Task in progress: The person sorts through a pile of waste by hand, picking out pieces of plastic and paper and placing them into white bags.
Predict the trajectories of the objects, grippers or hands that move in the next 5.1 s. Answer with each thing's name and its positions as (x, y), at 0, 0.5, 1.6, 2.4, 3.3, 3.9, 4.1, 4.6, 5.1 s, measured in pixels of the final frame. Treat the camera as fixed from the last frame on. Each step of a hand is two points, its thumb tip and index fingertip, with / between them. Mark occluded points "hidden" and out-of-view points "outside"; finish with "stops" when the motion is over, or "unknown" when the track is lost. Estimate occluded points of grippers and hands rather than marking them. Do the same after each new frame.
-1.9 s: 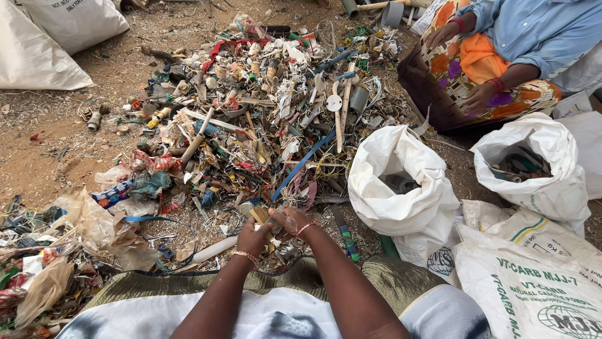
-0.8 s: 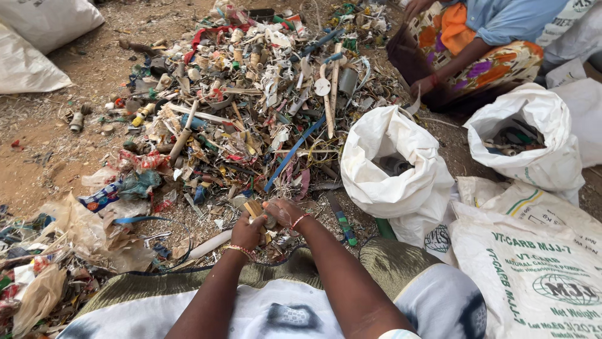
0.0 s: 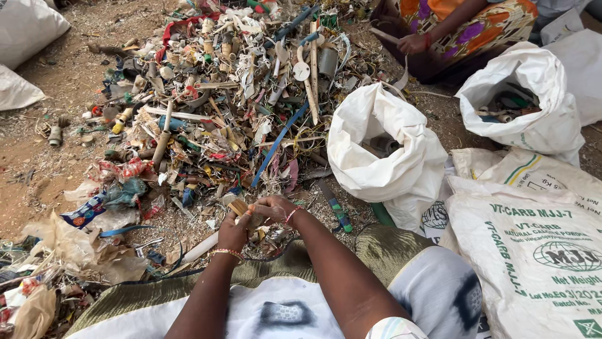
bunch of tan and grey plastic scraps: (242, 209) (249, 210) (222, 207) (246, 210) (264, 213) (251, 199) (252, 197) (255, 191) (268, 201)
left hand: (249, 213)/(249, 212) (256, 214)/(256, 212) (226, 205)/(230, 208) (249, 209)/(256, 214) (267, 213)/(269, 212) (255, 198)/(261, 198) (252, 197)/(259, 198) (257, 190)/(261, 190) (273, 205)/(275, 205)
right hand: (251, 206)/(251, 214) (256, 205)/(256, 216) (270, 240)/(259, 229) (278, 201)/(275, 200) (270, 207)/(270, 204) (285, 201)/(280, 196) (280, 217)/(275, 210) (281, 213)/(273, 216) (274, 204)/(270, 198)

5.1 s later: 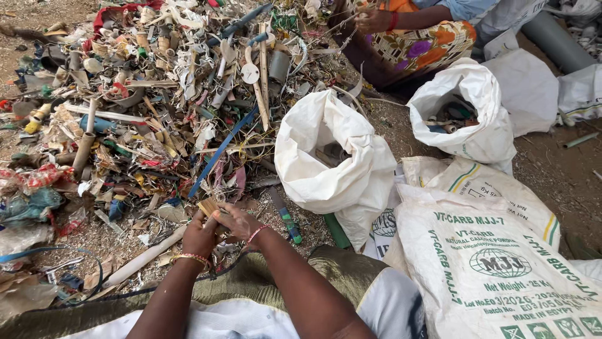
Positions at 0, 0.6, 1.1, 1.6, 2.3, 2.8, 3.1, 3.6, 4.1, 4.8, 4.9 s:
bunch of tan and grey plastic scraps: (211, 208) (192, 208) (175, 212) (164, 217) (174, 217) (183, 208) (178, 211) (169, 209) (175, 207) (205, 207) (206, 209)
small greyish plastic scrap: hidden hidden hidden hidden (229, 219) (215, 204) (212, 201) (209, 201) hidden hidden hidden
left hand: (217, 213)/(220, 212) (199, 210)/(203, 211) (188, 212)/(192, 212) (170, 217)/(176, 216) (182, 217)/(186, 215) (192, 213)/(199, 210) (189, 213)/(196, 210) (185, 210)/(180, 203) (192, 211)/(187, 205) (217, 225)/(201, 205) (221, 226)/(192, 195)
right hand: (216, 211)/(214, 205) (209, 232)/(199, 221) (189, 227)/(180, 221) (225, 214)/(219, 208) (234, 218)/(235, 215) (229, 207)/(228, 207) (226, 208)/(223, 206) (218, 204)/(223, 207) (212, 188)/(219, 184) (201, 208)/(202, 212) (204, 208)/(205, 211)

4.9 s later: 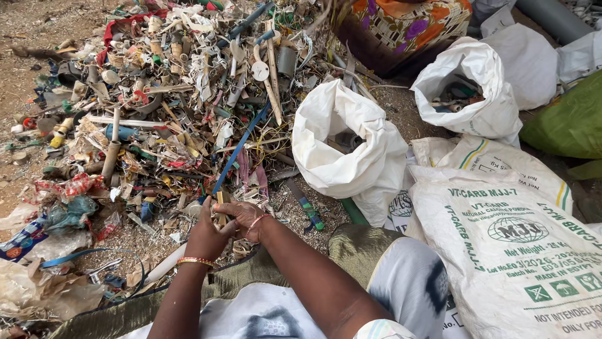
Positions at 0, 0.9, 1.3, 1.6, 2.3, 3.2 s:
bunch of tan and grey plastic scraps: (221, 207) (213, 226) (215, 226) (234, 180) (354, 147) hidden
left hand: (237, 223)/(207, 195) (194, 210)/(194, 198) (192, 203)/(195, 191) (187, 203)/(179, 186) (203, 204)/(198, 194) (204, 205)/(200, 196)
right hand: (219, 206)/(219, 210) (205, 225)/(201, 220) (205, 222)/(200, 216) (227, 182)/(225, 172) (348, 148)/(353, 133) (366, 131)/(369, 127)

